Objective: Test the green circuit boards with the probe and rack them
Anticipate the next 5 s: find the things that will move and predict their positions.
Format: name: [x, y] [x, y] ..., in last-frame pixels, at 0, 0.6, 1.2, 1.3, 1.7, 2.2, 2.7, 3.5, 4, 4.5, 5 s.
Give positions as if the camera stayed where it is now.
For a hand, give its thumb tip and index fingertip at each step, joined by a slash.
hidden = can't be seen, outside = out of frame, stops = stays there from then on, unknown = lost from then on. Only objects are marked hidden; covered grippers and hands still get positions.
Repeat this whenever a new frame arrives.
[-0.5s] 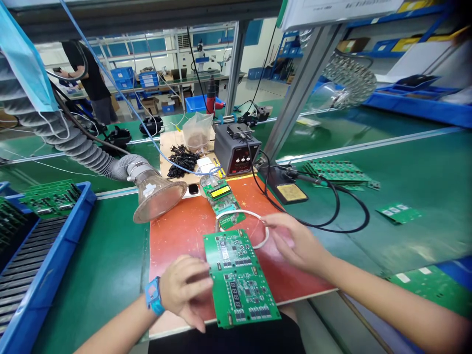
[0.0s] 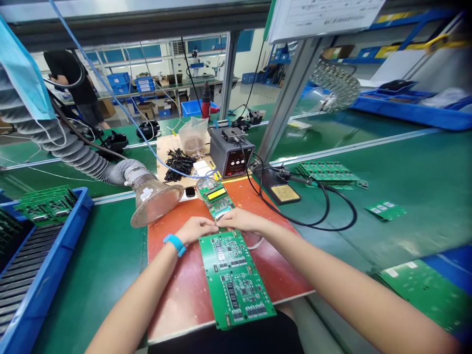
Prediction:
test probe with white cable: [220, 225] [253, 226] [243, 233] [242, 233] stops
left hand: [222, 228]/[219, 230] [194, 231]/[208, 229] [218, 266]/[212, 234] stops
right hand: [216, 225]/[223, 233] [244, 230]/[249, 229] [240, 241]/[236, 231] [240, 242]/[235, 231] [238, 241]/[233, 237] [239, 241]/[235, 241] stops

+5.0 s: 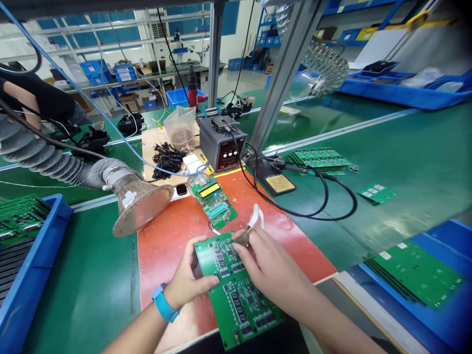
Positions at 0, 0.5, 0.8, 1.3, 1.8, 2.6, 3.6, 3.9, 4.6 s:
test probe with white cable: [243, 237] [243, 238] [244, 238] [243, 239] [253, 237] [275, 290] [271, 293] stops
right hand: [239, 243]/[234, 244] [239, 243]/[234, 244] [240, 243]/[235, 245] [239, 244]/[235, 245] [246, 246]/[242, 247] [270, 296]/[258, 287] stops

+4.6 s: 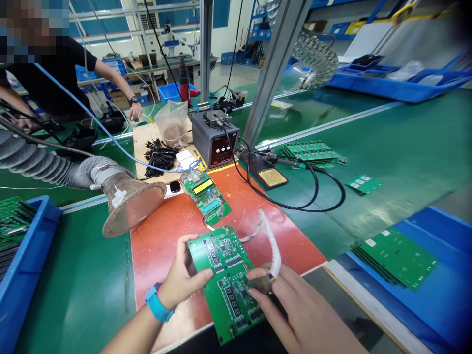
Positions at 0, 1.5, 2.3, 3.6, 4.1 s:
stack of green circuit boards: [228, 286] [225, 274] stops
test probe with white cable: [262, 283] [239, 233] [238, 234] [235, 231] [234, 230]
green circuit board: [228, 283] [152, 263] [163, 257] [158, 246] [158, 246]
left hand: [211, 271]/[196, 239] [137, 227]/[137, 220] [166, 239]/[162, 228] [211, 297]/[206, 251] [212, 299]/[211, 270]
right hand: [262, 287]/[250, 278] [232, 238]/[226, 237] stops

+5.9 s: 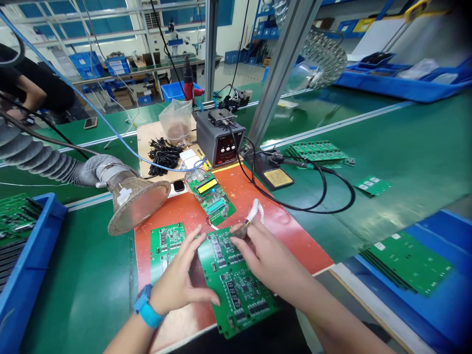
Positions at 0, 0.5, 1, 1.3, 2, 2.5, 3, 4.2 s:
test probe with white cable: [240, 231] [240, 230] [240, 230] [240, 230] [244, 229] [270, 276] [265, 279] [263, 280]
right hand: [236, 236]/[232, 238] [236, 236]/[231, 236] [236, 235]/[231, 235] [236, 235]/[231, 235] [239, 236]/[233, 237] [265, 283]/[253, 276] [263, 284]/[253, 277] [262, 286]/[252, 277]

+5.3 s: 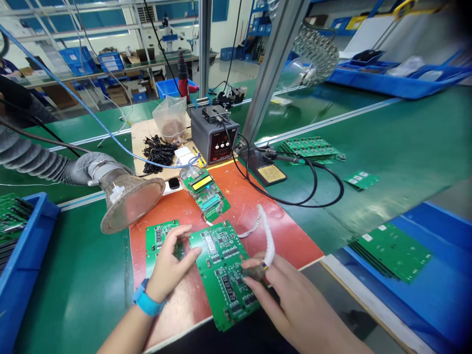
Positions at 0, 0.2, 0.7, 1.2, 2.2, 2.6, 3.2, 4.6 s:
test probe with white cable: [255, 271] [255, 272] [256, 225] [236, 229] [233, 232] [234, 231] [233, 231] [262, 261]
green circuit board: [226, 274] [225, 275] [181, 263] [160, 255] [163, 252] [168, 251] [167, 248] [166, 243]
left hand: [198, 246]/[195, 230] [198, 246]/[195, 238] [154, 228]/[156, 235] [143, 221]/[145, 219] [152, 224]/[144, 218] [176, 236]/[157, 220] [184, 238]/[168, 224] [205, 257]/[199, 237]
right hand: [255, 276]/[245, 270] [253, 276]/[244, 271] [248, 231]/[241, 227] [230, 235]/[225, 236] [229, 237]/[226, 239] [230, 237]/[226, 238] [230, 237]/[226, 239] [253, 265]/[244, 260]

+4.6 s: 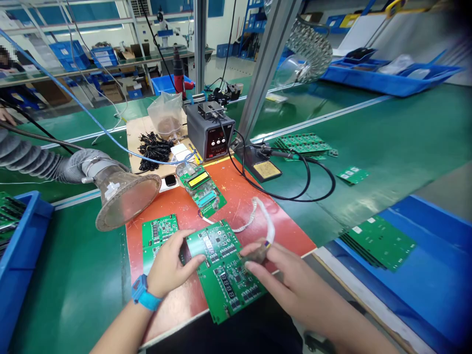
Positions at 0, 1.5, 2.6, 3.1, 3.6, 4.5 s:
test probe with white cable: [257, 255] [252, 264] [251, 264] [252, 263] [261, 226] [233, 224]
green circuit board: [223, 268] [223, 268] [223, 268] [223, 268] [210, 258] [160, 246]
left hand: [200, 253]/[195, 233] [200, 253]/[195, 233] [200, 251]/[194, 232] [200, 251]/[195, 232] [174, 231]/[175, 229] [141, 216]/[145, 213]
right hand: [248, 259]/[239, 255] [250, 268]/[241, 265] [249, 266]/[239, 264] [249, 265]/[238, 263] [249, 234]/[240, 229] [226, 228]/[225, 230]

